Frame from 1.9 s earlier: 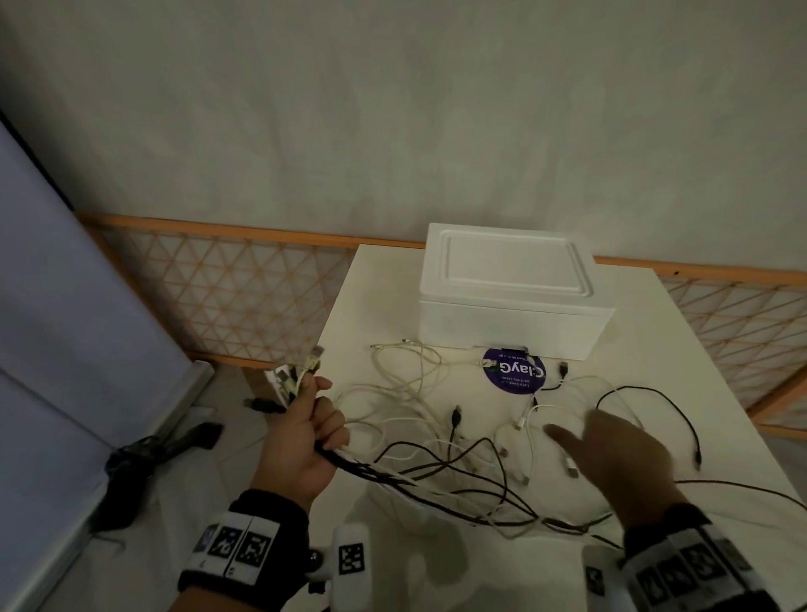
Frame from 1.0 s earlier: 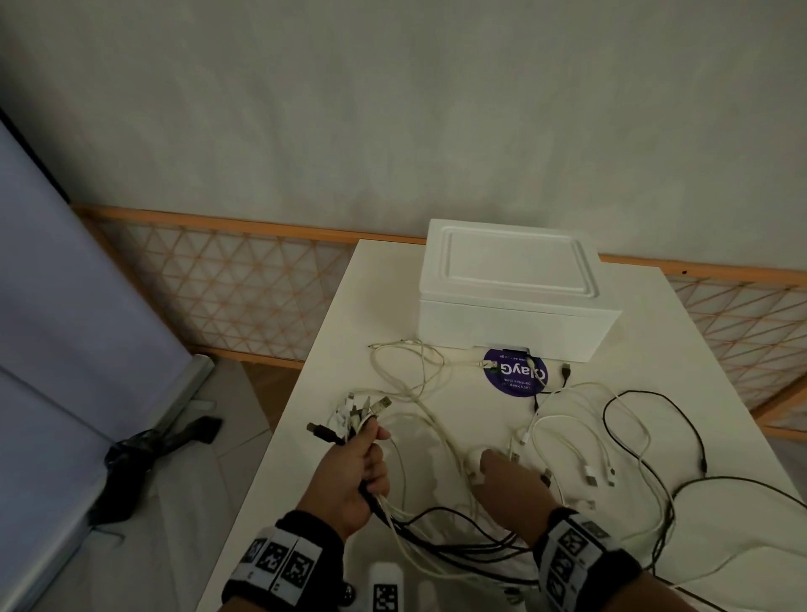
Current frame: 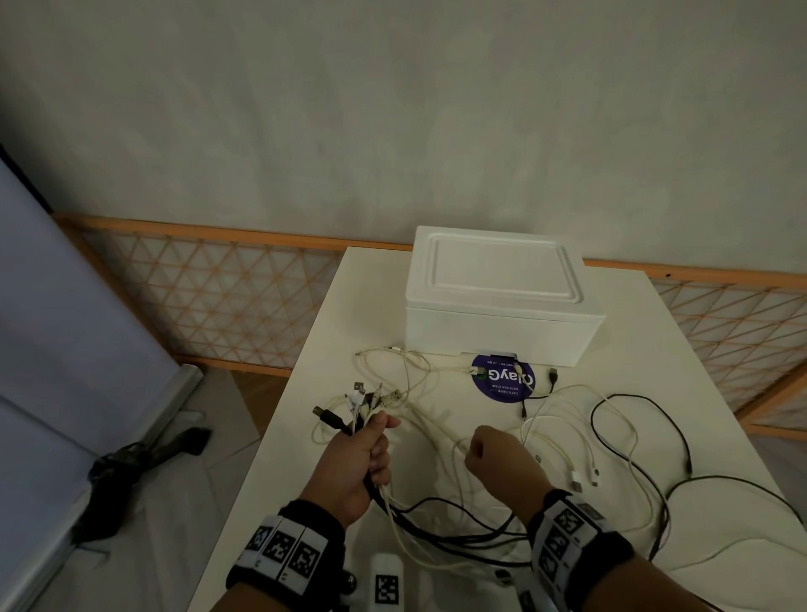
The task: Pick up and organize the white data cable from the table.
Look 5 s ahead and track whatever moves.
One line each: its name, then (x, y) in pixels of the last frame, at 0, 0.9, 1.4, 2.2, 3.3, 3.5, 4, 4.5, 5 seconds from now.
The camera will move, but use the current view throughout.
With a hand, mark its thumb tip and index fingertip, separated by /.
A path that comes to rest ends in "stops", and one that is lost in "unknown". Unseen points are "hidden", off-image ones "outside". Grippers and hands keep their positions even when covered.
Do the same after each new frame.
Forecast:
bundle of black and white data cables: (426, 536) (420, 544) (424, 505) (460, 488) (447, 451) (454, 454) (447, 454) (420, 480) (439, 534)
white data cable: (441, 432) (428, 435) (424, 452) (438, 432) (440, 423) (445, 429) (440, 436) (435, 444) (449, 464)
left hand: (382, 415)/(397, 427) (382, 427)/(398, 438) (386, 413)/(392, 413) (417, 397)/(431, 400) (398, 372)/(413, 361) (396, 371)/(408, 360) (404, 369)/(414, 397) (309, 363)/(300, 395) (341, 431)/(334, 446)
right hand: (472, 453)/(478, 458) (455, 441)/(449, 442) (490, 492)/(480, 501) (544, 516)/(543, 528) (479, 437)/(465, 440) (498, 453)/(477, 447) (447, 474)/(444, 407) (506, 512)/(499, 501) (541, 577)/(542, 533)

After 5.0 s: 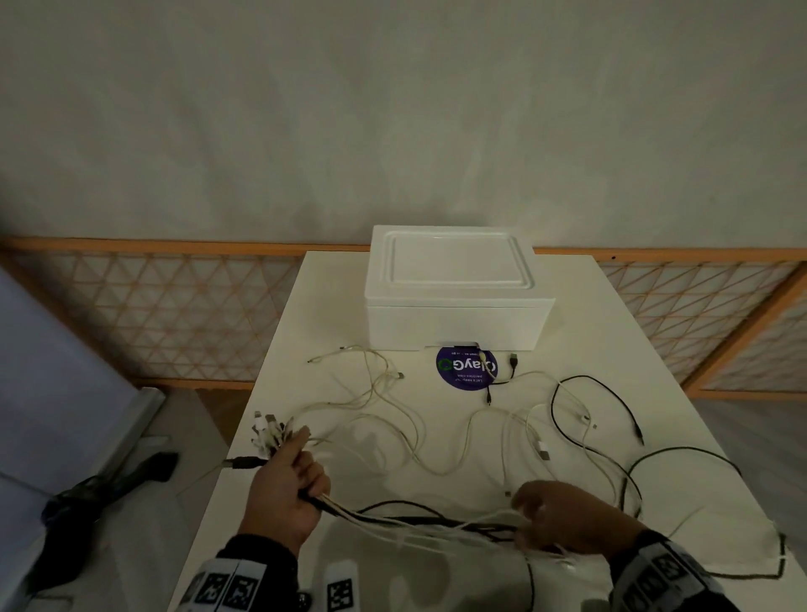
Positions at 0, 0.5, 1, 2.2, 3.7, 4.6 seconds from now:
bundle of black and white data cables: (410, 522) (417, 510) (417, 502) (375, 475) (367, 498) (382, 519)
white data cable: (416, 454) (421, 449) (419, 451) hidden (394, 436) (388, 404)
left hand: (306, 434)/(299, 449) (325, 413)/(320, 418) (323, 411)/(312, 423) (307, 369)/(325, 386) (272, 408)/(283, 425) (390, 418)/(388, 418)
right hand: (507, 550)/(509, 509) (478, 442)/(474, 441) (542, 439)/(542, 440) (349, 443)/(352, 445) (419, 431)/(429, 433) (389, 399)/(400, 394)

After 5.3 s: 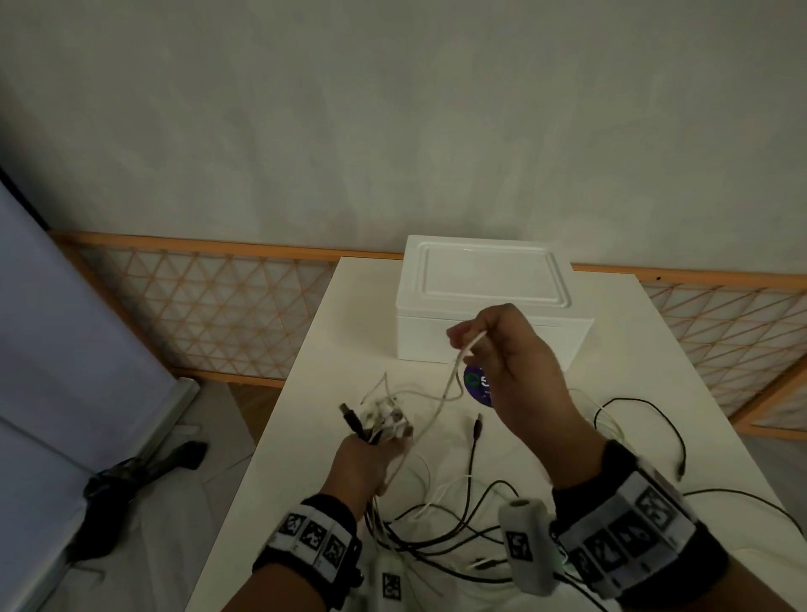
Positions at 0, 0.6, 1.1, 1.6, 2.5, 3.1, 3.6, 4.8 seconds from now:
bundle of black and white data cables: (403, 543) (414, 523) (426, 512) (416, 517) (368, 565) (388, 540) (409, 501) (387, 483)
white data cable: (456, 366) (525, 404) (540, 395) (463, 431) (371, 503) (507, 422) (382, 451) (454, 441)
left hand: (405, 439)/(399, 448) (431, 435)/(428, 433) (376, 412)/(368, 432) (431, 427)/(426, 431) (319, 478)/(338, 483) (309, 448)/(330, 458) (375, 394)/(395, 405) (276, 396)/(280, 417)
right hand: (473, 333)/(470, 338) (505, 288)/(476, 340) (585, 334)/(616, 346) (448, 418)/(461, 412) (397, 498)/(367, 486) (515, 356)/(507, 348) (389, 442)/(383, 444) (514, 444)/(511, 439)

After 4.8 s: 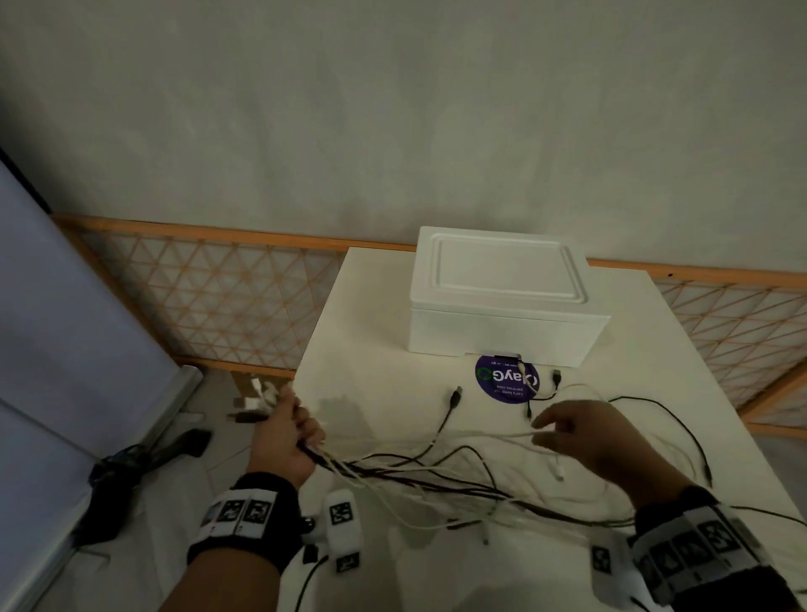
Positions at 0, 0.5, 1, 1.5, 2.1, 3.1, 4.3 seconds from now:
bundle of black and white data cables: (403, 477) (415, 504) (420, 479) (423, 488) (428, 507) (418, 506) (443, 515)
short black cable: (547, 397) (547, 397) (547, 397) (547, 397) (547, 397) (523, 412) (422, 432)
left hand: (291, 388)/(296, 409) (304, 387)/(299, 412) (346, 360)/(341, 395) (290, 388)/(289, 418) (301, 402)/(283, 432) (373, 386)/(371, 410) (402, 389)/(414, 391)
right hand: (533, 441)/(530, 435) (574, 510)/(553, 447) (438, 520)/(441, 486) (563, 552)/(552, 491) (638, 519)/(637, 493) (537, 424)/(529, 420) (476, 484)/(453, 477)

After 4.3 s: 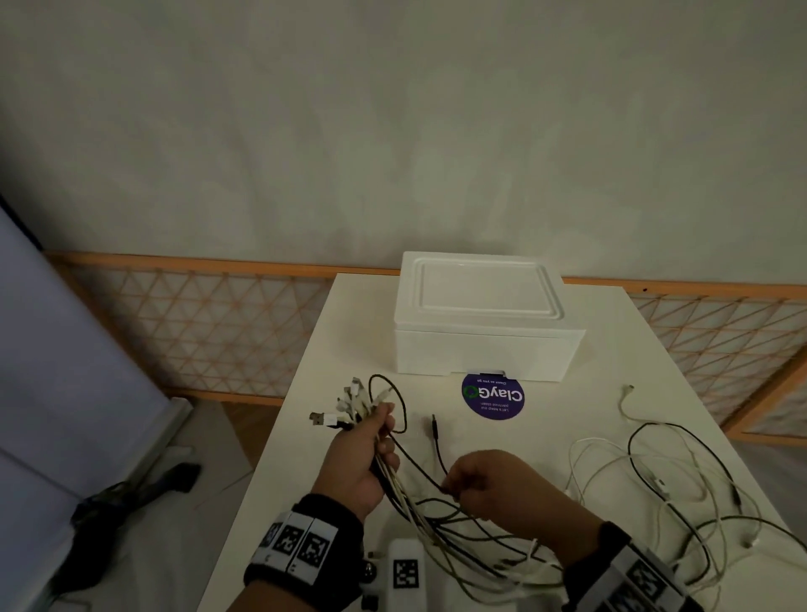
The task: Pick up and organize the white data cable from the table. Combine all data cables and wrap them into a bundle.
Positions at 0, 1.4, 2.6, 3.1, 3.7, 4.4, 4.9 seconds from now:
bundle of black and white data cables: (429, 530) (413, 459) (453, 407) (424, 378) (397, 390) (434, 387) (454, 384)
short black cable: (406, 448) (390, 417) (462, 315) (421, 345) hidden hidden hidden
left hand: (386, 407)/(397, 408) (317, 317)/(308, 346) (370, 204)/(375, 243) (390, 264)/(405, 303) (343, 355)/(340, 391) (451, 439)/(454, 359) (457, 400)/(445, 397)
right hand: (459, 497)/(437, 491) (484, 512)/(493, 516) (552, 428)/(544, 384) (416, 399)/(428, 412) (438, 399)/(455, 402) (440, 393)/(445, 389) (447, 394)/(452, 377)

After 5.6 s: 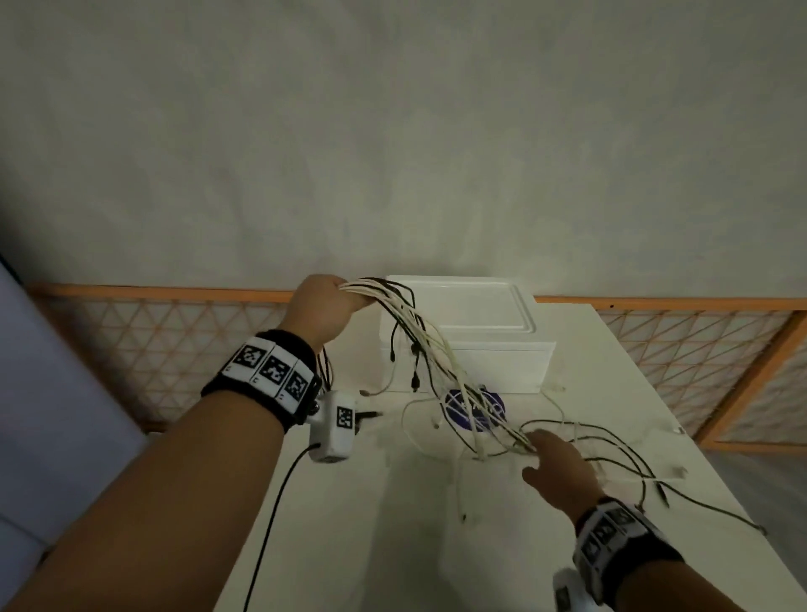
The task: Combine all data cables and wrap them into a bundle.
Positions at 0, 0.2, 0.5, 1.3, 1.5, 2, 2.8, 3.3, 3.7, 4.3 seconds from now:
bundle of black and white data cables: (422, 334) (434, 338) (434, 341) (437, 346) (437, 339) (420, 331) (432, 394) (448, 390) (441, 361) (447, 340)
left hand: (378, 289)/(359, 307) (395, 302)/(380, 324) (434, 339)/(401, 357) (369, 268)/(348, 281) (360, 267)/(345, 285) (356, 273)/(341, 291) (427, 428)/(418, 377) (422, 371)/(408, 370) (359, 306)/(349, 311) (428, 322)/(413, 335)
right hand: (526, 471)/(527, 433) (506, 420)/(511, 382) (442, 363)/(441, 343) (560, 505)/(554, 470) (549, 491)/(564, 446) (564, 468)/(574, 438) (438, 399)/(460, 410) (471, 437)/(469, 422) (599, 495)/(599, 489) (458, 378)/(458, 359)

